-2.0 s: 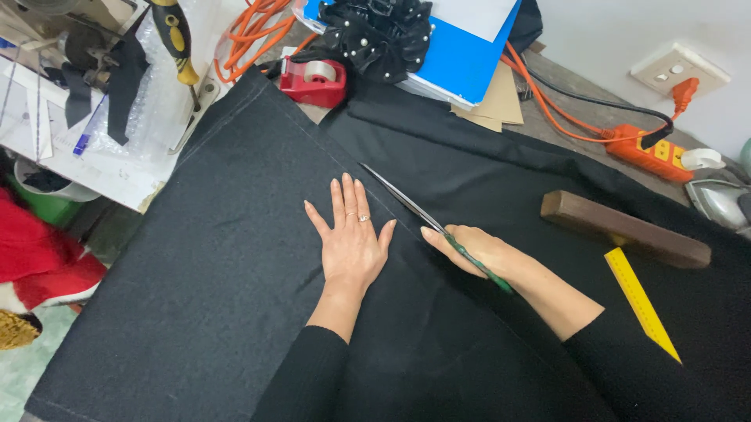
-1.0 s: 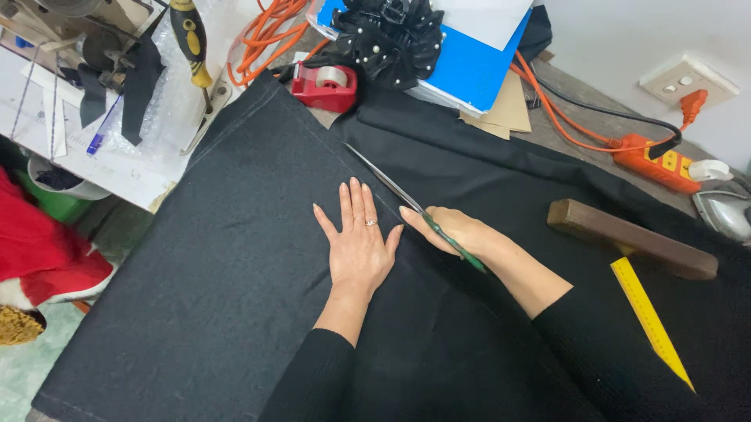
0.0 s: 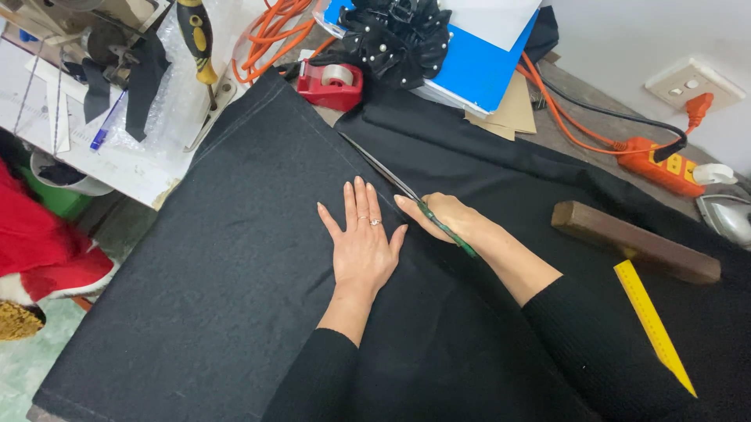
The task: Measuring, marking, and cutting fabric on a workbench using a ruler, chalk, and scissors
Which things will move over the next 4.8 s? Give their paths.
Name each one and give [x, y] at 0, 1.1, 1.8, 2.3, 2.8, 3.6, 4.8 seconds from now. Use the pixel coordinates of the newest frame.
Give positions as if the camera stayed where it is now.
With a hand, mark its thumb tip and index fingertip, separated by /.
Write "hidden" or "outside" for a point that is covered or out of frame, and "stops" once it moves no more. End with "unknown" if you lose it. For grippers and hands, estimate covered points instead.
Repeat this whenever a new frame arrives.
green-handled tailor scissors: [413, 198] [483, 237] outside outside outside outside outside
left hand: [405, 226]/[371, 188] [408, 231]/[372, 189] [478, 357]/[469, 309] outside/[545, 408] outside outside outside
right hand: [396, 199]/[420, 219] [466, 246]/[486, 251] outside outside outside outside outside

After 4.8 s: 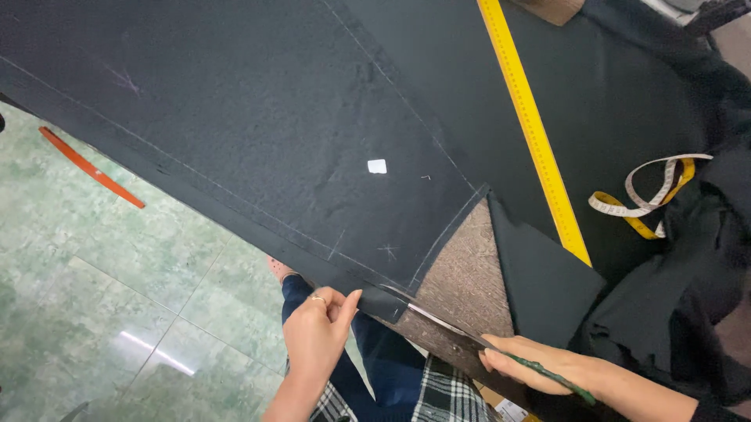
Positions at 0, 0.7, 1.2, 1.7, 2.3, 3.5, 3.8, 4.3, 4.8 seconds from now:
green-handled tailor scissors: [483, 343] [481, 345] [479, 346] [467, 338] [462, 333] [440, 319] [435, 314] [431, 311] [428, 311]
narrow black fabric strip: [373, 301] [372, 304] [368, 303] [362, 295] [357, 295] [330, 279] [333, 282] [339, 284] [339, 284]
left hand: [357, 294]/[342, 317] [355, 295]/[345, 303] [356, 296]/[346, 304] [345, 292]/[339, 302] [343, 291]/[334, 305] [314, 278]/[301, 279] [319, 279]/[322, 290] [330, 282]/[330, 296] [330, 281]/[330, 296]
right hand: [485, 356]/[488, 371] [480, 357]/[478, 344] [474, 353]/[494, 358] [461, 346]/[468, 351] [455, 340]/[487, 351] [432, 330]/[435, 317] [430, 324]/[435, 309] [428, 318]/[448, 339] [420, 316]/[453, 331]

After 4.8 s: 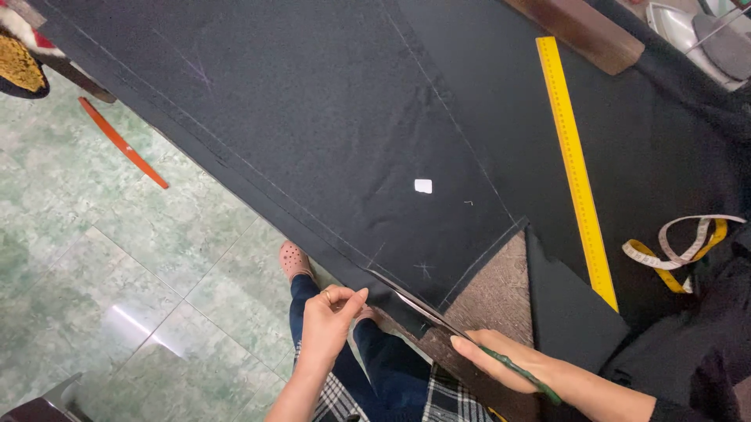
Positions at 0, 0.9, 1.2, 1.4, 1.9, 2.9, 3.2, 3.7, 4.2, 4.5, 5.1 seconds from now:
green-handled tailor scissors: [460, 334] [445, 326] [438, 320] [431, 316] [421, 308] [407, 300] [399, 295] [396, 286] [393, 284] [377, 273] [363, 265]
narrow black fabric strip: [374, 294] [374, 296] [374, 296] [376, 296] [375, 296] [331, 264] [325, 256] stops
left hand: [365, 291]/[363, 305] [367, 291]/[365, 304] [368, 291]/[365, 305] [368, 291]/[365, 305] [368, 289]/[366, 304] [305, 254]/[297, 250] [307, 247]/[309, 250] [312, 251]/[313, 258] stops
right hand: [453, 337]/[482, 357] [436, 330]/[459, 351] [424, 322]/[448, 341] [416, 318]/[441, 335] [404, 306]/[431, 330] [388, 300]/[408, 326] [382, 292]/[402, 321] [383, 285]/[407, 314] [378, 286]/[403, 307] [357, 272]/[384, 292] [342, 264]/[373, 287]

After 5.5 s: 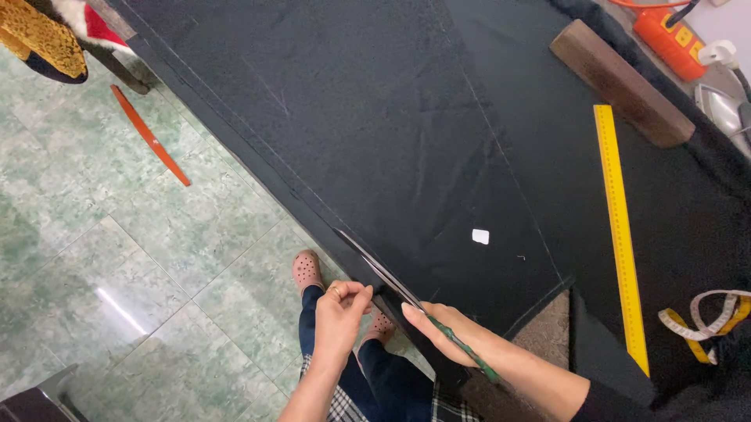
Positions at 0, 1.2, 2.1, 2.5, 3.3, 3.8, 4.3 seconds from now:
green-handled tailor scissors: [419, 308] [398, 291] [388, 277] [386, 277] [368, 260] [352, 239] [352, 236]
narrow black fabric strip: [380, 295] [357, 274] [333, 248] [330, 246] [330, 245] [328, 242] [325, 237]
left hand: [370, 287]/[369, 296] [333, 260]/[327, 257] [315, 237]/[316, 241] [313, 236]/[316, 241] [316, 237]/[318, 242] [315, 235]/[318, 242] [311, 230]/[311, 234]
right hand: [402, 305]/[431, 328] [382, 283]/[404, 311] [373, 274]/[395, 302] [369, 274]/[396, 297] [351, 258]/[379, 280] [335, 233]/[363, 262] [332, 233]/[364, 259]

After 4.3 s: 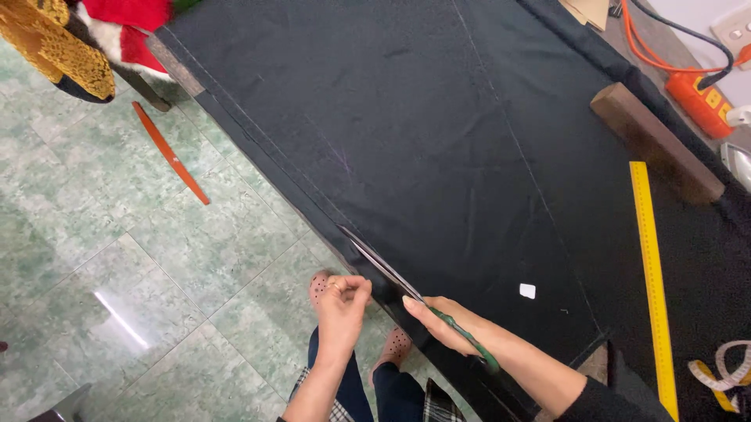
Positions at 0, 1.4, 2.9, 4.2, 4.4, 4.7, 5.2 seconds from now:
green-handled tailor scissors: [420, 300] [401, 282] [371, 251] [346, 225] [345, 224] [343, 222] [330, 210]
narrow black fabric strip: [380, 290] [346, 253] [345, 253] [292, 194] stops
left hand: [366, 282]/[366, 286] [329, 243]/[331, 248] [331, 241]/[333, 247] [279, 181]/[280, 188] [280, 184]/[280, 190] stops
right hand: [403, 298]/[431, 323] [383, 277]/[403, 303] [353, 249]/[378, 273] [331, 224]/[350, 250] [331, 225]/[350, 248] [327, 218]/[344, 246] [316, 208]/[337, 232]

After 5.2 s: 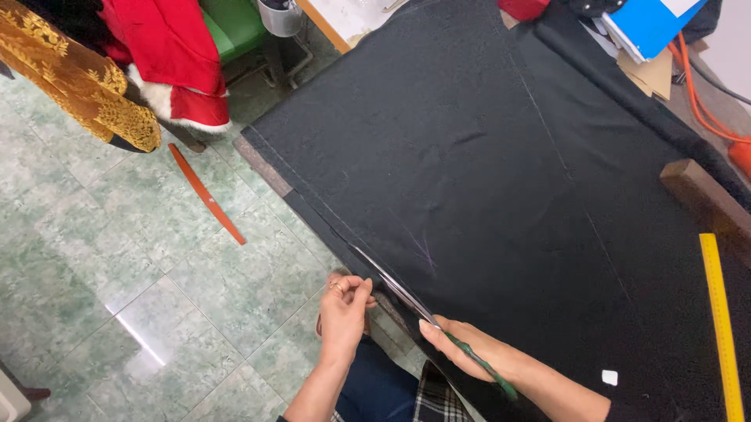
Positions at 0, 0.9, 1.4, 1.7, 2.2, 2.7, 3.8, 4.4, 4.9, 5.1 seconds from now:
green-handled tailor scissors: [434, 324] [422, 312] [410, 296] [408, 294] [402, 290] [398, 286] [377, 271] [376, 264] stops
narrow black fabric strip: [380, 291] [381, 292] [381, 291] [381, 291] [341, 253] [341, 251] [325, 236] [327, 236] [329, 239] [330, 242]
left hand: [368, 281]/[367, 286] [369, 281]/[368, 287] [370, 280]/[370, 288] [370, 279]/[369, 287] [317, 235]/[313, 233] [327, 237]/[329, 243] [309, 216]/[313, 228] [309, 222]/[312, 227] stops
right hand: [423, 324]/[442, 346] [404, 310]/[432, 336] [397, 294]/[416, 321] [392, 293]/[419, 317] [386, 290]/[412, 311] [382, 286]/[409, 312] [363, 272]/[370, 294] [362, 260]/[381, 290] [359, 260]/[392, 281] [360, 258]/[389, 285]

